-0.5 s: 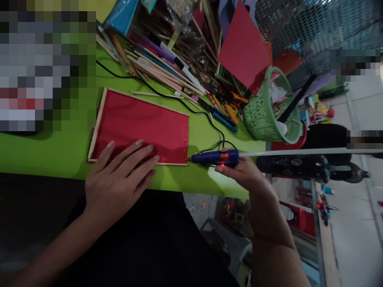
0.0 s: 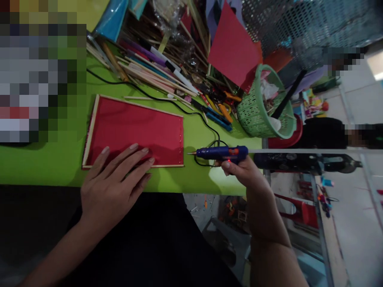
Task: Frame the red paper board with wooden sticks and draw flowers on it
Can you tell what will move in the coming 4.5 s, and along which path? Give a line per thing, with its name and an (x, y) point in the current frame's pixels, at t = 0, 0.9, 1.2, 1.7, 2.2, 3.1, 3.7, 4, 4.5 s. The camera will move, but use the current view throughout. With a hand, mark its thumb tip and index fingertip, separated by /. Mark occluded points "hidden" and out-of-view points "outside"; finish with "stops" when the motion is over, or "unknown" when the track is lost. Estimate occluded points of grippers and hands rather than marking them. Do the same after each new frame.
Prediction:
red paper board with stick frame: (136, 134) (143, 141) (142, 144) (145, 151) (157, 157) (159, 157) stops
blue hot glue gun: (226, 154) (242, 147) stops
thin wooden stick: (147, 99) (147, 99) (147, 99) (134, 98) (140, 104) (153, 115) stops
left hand: (142, 175)/(155, 159) (122, 133)/(128, 110) (119, 143)/(128, 124) (113, 147)/(122, 131) (124, 176)/(132, 162) (132, 112)/(132, 115) (125, 119)/(129, 121) (127, 122)/(130, 121) (128, 123)/(131, 121)
right hand: (218, 162)/(217, 164) (252, 153)/(248, 162) (226, 129)/(222, 130) (140, 90)/(137, 97) (109, 73)/(109, 74) (169, 117)/(167, 120) (170, 115)/(168, 117) (167, 115)/(164, 118) (166, 115)/(163, 118)

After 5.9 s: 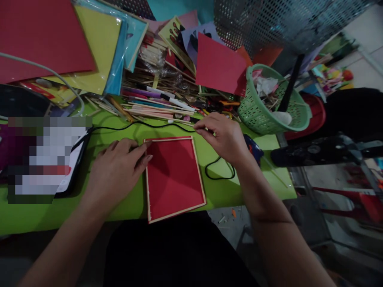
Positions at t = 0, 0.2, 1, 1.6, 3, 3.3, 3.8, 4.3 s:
left hand: (147, 156)/(146, 148) (147, 157)/(149, 145) stops
right hand: (199, 129)/(193, 132) (202, 137)/(194, 137) (197, 147)/(188, 140) (197, 147)/(187, 141) (182, 155)/(175, 141) (182, 154)/(175, 141) (180, 155)/(173, 139) (177, 155)/(172, 140)

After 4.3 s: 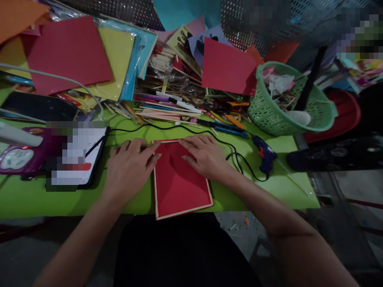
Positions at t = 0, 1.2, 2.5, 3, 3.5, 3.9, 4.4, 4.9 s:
thin wooden stick: (174, 141) (173, 140) (175, 140) (175, 139) (173, 140) (216, 179) stops
left hand: (155, 154)/(156, 143) (152, 151)/(152, 143) (151, 152)/(153, 140) (152, 153)/(154, 143) (152, 152)/(151, 139) (150, 149)/(149, 142) (148, 149)/(148, 148) (146, 161)/(144, 164)
right hand: (183, 155)/(178, 141) (191, 152)/(188, 138) (198, 145)/(193, 134) (198, 149)/(193, 140) (200, 147)/(195, 137) (223, 172)/(230, 176) (214, 204)/(216, 192) (221, 167)/(222, 167)

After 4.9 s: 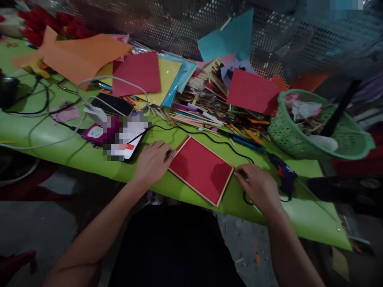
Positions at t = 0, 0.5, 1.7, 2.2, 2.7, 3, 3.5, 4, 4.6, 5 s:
left hand: (173, 151)/(171, 155) (177, 153)/(182, 141) (178, 152)/(185, 141) (181, 151)/(186, 143) (182, 152)/(186, 143) (180, 153)/(185, 144) stops
right hand: (236, 173)/(237, 174) (237, 177)/(236, 164) (230, 184)/(235, 161) (232, 185)/(234, 164) (233, 189)/(234, 167) (231, 186)/(233, 165) (229, 185)/(234, 161) (231, 184)/(234, 162) (229, 179)/(232, 163) (228, 179)/(232, 163)

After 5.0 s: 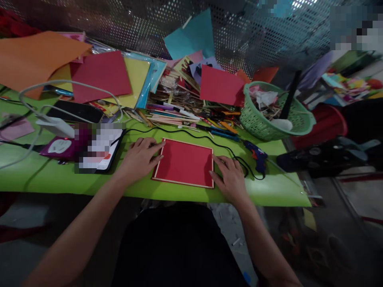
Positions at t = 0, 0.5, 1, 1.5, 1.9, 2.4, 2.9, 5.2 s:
left hand: (160, 155)/(164, 144) (160, 155)/(163, 145) (160, 153)/(161, 143) (160, 155)/(163, 144) (160, 158)/(163, 145) (163, 163)/(163, 148) (160, 162)/(163, 147) (144, 161)/(141, 156)

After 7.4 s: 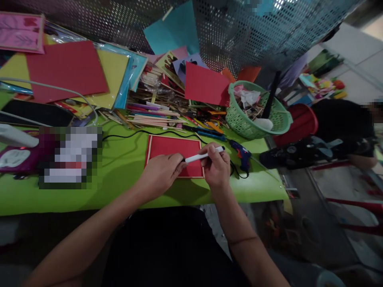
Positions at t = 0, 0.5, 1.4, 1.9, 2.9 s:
red paper board with stick frame: (174, 151) (174, 151) (179, 160) (177, 160) (173, 161)
white marker pen: (202, 155) (240, 145) (221, 150) (197, 146) (187, 152)
black marker cap: (181, 162) (153, 163) (158, 179) (159, 181) (160, 183)
left hand: (186, 162)/(177, 168) (156, 161)/(154, 167) (160, 181)/(161, 182) (161, 183)/(161, 184) (162, 185)/(164, 182)
right hand: (208, 145)/(202, 153) (258, 136)/(244, 144) (221, 147)/(218, 148) (197, 144)/(193, 143) (181, 151)/(182, 151)

